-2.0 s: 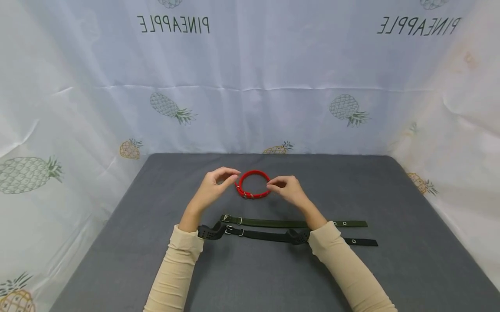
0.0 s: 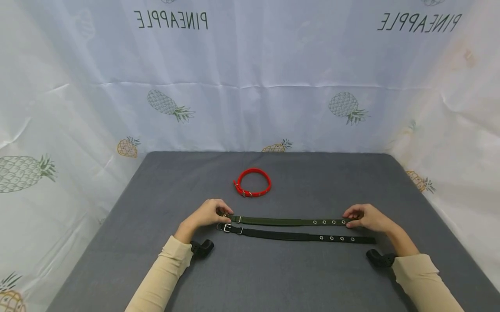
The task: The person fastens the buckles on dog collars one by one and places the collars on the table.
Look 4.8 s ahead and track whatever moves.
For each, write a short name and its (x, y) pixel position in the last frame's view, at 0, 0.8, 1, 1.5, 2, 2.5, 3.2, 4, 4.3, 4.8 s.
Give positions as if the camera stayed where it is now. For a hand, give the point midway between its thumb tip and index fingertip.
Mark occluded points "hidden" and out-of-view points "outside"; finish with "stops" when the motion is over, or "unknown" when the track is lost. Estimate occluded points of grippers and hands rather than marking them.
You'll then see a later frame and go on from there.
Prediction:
olive green dog collar: (288, 222) (287, 217) (285, 213) (282, 206) (281, 198) (280, 183) (280, 190) (279, 202) (279, 209) (277, 215)
left hand: (231, 221) (227, 216) (226, 211) (221, 203) (219, 197) (218, 189) (225, 178) (245, 182) (253, 186) (261, 188)
right hand: (347, 225) (346, 223) (344, 219) (343, 209) (346, 201) (346, 190) (331, 182) (305, 183) (295, 187) (286, 189)

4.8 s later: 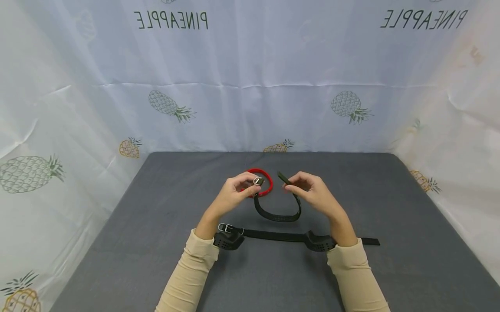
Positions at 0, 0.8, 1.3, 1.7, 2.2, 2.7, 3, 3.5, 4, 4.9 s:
olive green dog collar: (277, 216) (277, 222) (276, 216) (275, 211) (275, 207) stops
left hand: (261, 188) (268, 190) (269, 192) (267, 194) (267, 195) (268, 197) stops
right hand: (287, 189) (285, 192) (283, 191) (285, 190) (284, 195) (283, 197) (282, 198) (280, 199) (277, 199) (274, 200)

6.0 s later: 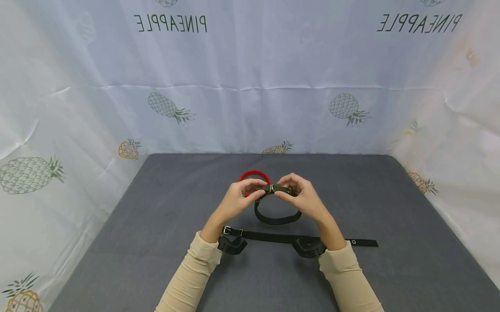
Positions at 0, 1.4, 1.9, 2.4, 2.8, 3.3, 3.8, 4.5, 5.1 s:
left hand: (266, 191) (267, 195) (265, 194) (264, 193) (262, 191) (260, 191) (258, 187) (253, 183) (256, 183)

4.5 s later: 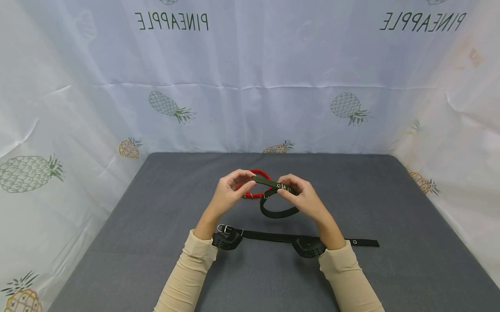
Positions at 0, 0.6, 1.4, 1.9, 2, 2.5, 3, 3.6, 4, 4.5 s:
olive green dog collar: (280, 201) (279, 200) (275, 202) (274, 203) (274, 203) (271, 201) (268, 201) stops
left hand: (255, 183) (257, 182) (269, 191) (272, 194) (272, 194) (271, 194) (268, 192) (268, 194) (267, 191) (265, 188)

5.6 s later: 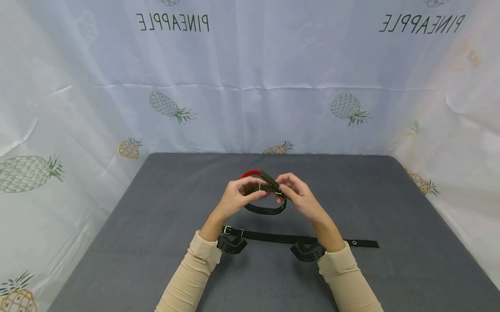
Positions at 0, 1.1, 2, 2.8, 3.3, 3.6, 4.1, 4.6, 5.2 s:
right hand: (278, 185) (276, 186) (277, 192) (275, 195) (276, 196) (277, 197) (273, 195) (273, 196) (273, 202)

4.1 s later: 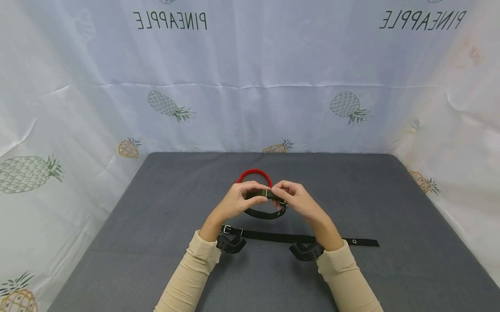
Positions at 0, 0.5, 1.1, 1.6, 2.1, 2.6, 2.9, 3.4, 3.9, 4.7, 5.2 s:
olive green dog collar: (265, 203) (263, 202) (265, 203) (264, 200) (261, 196) (261, 196) (263, 195) (267, 192) (276, 188) (283, 180) (289, 179)
left hand: (269, 198) (266, 195) (268, 199) (266, 195) (262, 190) (259, 187) (260, 187) (257, 185) stops
right hand: (272, 195) (272, 195) (272, 201) (272, 195) (273, 190) (276, 190) (278, 191) (282, 189) (288, 185) (292, 184) (293, 184)

